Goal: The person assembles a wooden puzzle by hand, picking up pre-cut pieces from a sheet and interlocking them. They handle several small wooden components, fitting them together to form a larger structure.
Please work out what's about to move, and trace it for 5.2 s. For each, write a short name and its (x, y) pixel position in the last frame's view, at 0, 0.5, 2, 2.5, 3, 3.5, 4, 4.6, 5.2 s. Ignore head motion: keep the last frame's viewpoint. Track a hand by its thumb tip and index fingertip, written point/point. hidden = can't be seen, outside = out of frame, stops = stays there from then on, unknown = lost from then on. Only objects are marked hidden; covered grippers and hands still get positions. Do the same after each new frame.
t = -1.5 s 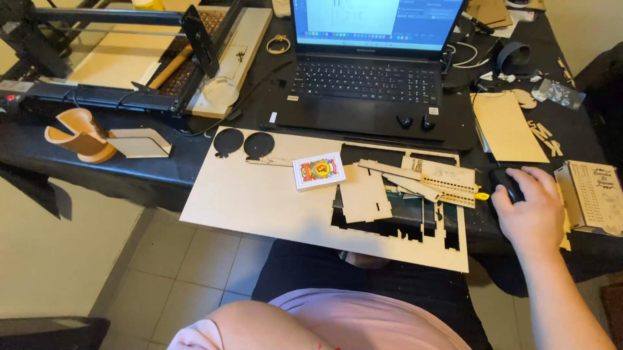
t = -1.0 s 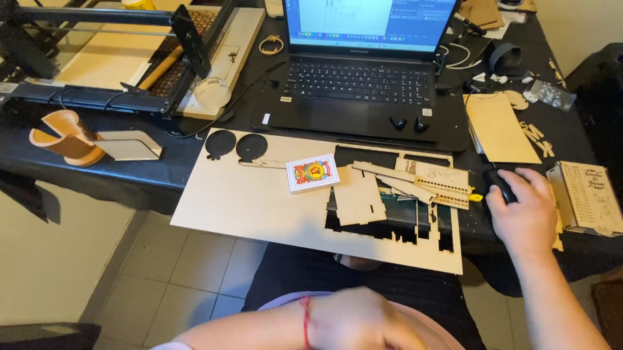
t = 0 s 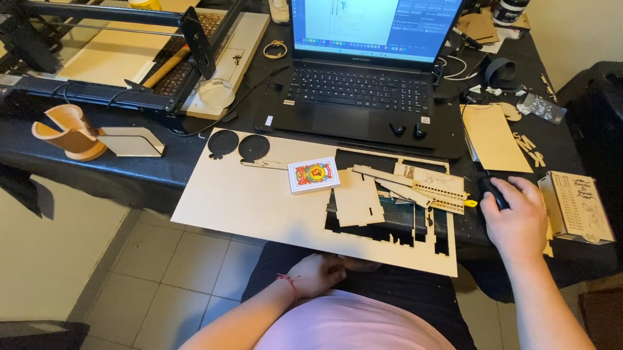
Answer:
left hand: (341, 275)/(355, 269) (341, 275)/(352, 270) (302, 133)/(294, 107) (322, 107)/(307, 85) (321, 106)/(307, 85) (314, 108)/(291, 116) (315, 112)/(298, 102) stops

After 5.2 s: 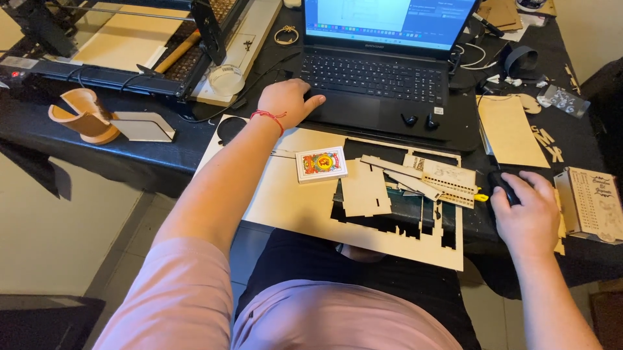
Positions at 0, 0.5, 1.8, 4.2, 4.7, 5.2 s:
right hand: (502, 191)/(504, 176) (502, 190)/(504, 175) (503, 190)/(508, 175) (504, 183)/(521, 164) (504, 188)/(524, 165) (506, 271)/(490, 266)

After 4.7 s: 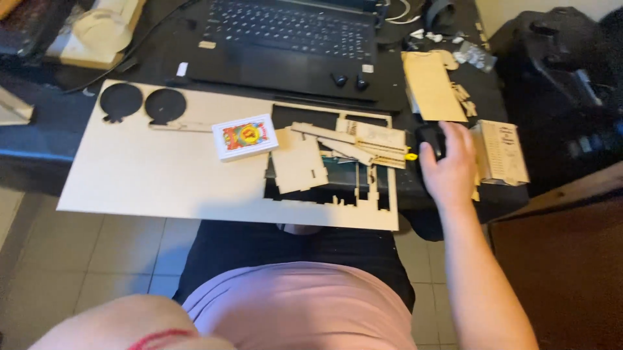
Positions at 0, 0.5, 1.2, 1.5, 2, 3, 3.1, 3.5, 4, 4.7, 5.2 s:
deck of playing cards: (245, 136) (245, 136) (245, 136) (245, 136) (237, 130) (200, 125) stops
narrow wooden strip with tab: (323, 132) (323, 132) (323, 132) (323, 132) (323, 132) (323, 132) (323, 132) (323, 132) (323, 132) (307, 107) (269, 156)
left hand: (400, 258)/(300, 280) (277, 216)/(282, 209) (263, 241)/(271, 229) (262, 181)/(267, 165) (232, 153)/(232, 104) (157, 138)/(160, 119) (168, 152)/(170, 134) (140, 137)/(145, 133) (274, 147)/(282, 132) (283, 115)/(284, 116) (239, 158)/(240, 161)
right hand: (426, 146)/(442, 123) (430, 227)/(417, 224) (368, 234)/(380, 219) (366, 250)/(374, 232) (368, 252)/(372, 234) (357, 262)/(356, 243) (356, 262)/(356, 243) (357, 263)/(356, 244) (359, 266)/(356, 242) (402, 243)/(400, 228) (484, 203)/(481, 195)

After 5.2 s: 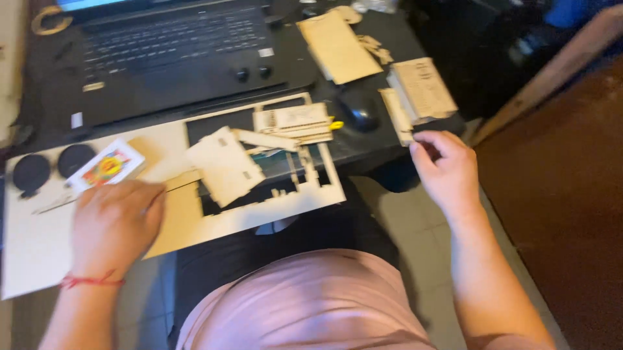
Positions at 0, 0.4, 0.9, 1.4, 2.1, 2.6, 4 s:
wooden panel with two slots: (225, 166) (225, 166) (225, 161) (227, 159) (241, 180) (156, 185) (202, 222)
narrow wooden strip with tab: (181, 181) (170, 186) (154, 195) (133, 205) stops
narrow wooden strip with end slot: (267, 140) (267, 140) (259, 130) (260, 138) (300, 145) (276, 157) (222, 161)
left hand: (159, 192)/(162, 194) (207, 190)/(196, 167) (221, 156)/(209, 124) (213, 138)/(206, 116) (224, 177)/(223, 171) (154, 178)/(138, 155) (195, 219)/(187, 183)
right hand: (412, 148)/(408, 141) (281, 158)/(281, 135) (271, 142)/(270, 134) (269, 156)/(269, 155) (298, 162)/(294, 151) (291, 171)/(284, 161) (418, 129)/(410, 138)

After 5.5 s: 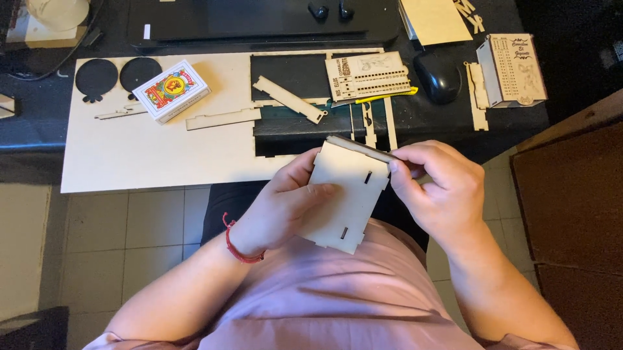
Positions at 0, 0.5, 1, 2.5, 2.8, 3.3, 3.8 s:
wooden panel with two slots: (344, 197) (342, 196) (326, 195) (329, 218) (327, 230) (313, 236) (312, 241)
narrow notched wooden side piece: (362, 149) (358, 150) (357, 179) (321, 234) (320, 244) (318, 250) (317, 256)
left hand: (332, 188)/(345, 155) (333, 190)/(347, 154) (336, 212)/(339, 168) (283, 247)/(305, 221) (286, 258)/(301, 234) (286, 261)/(304, 234) (306, 278)/(311, 238)
right hand: (394, 157)/(394, 157) (391, 159)/(387, 158) (384, 176)/(382, 180) (352, 234)/(354, 230) (351, 248)/(369, 245) (351, 242)/(357, 238) (358, 259)/(367, 247)

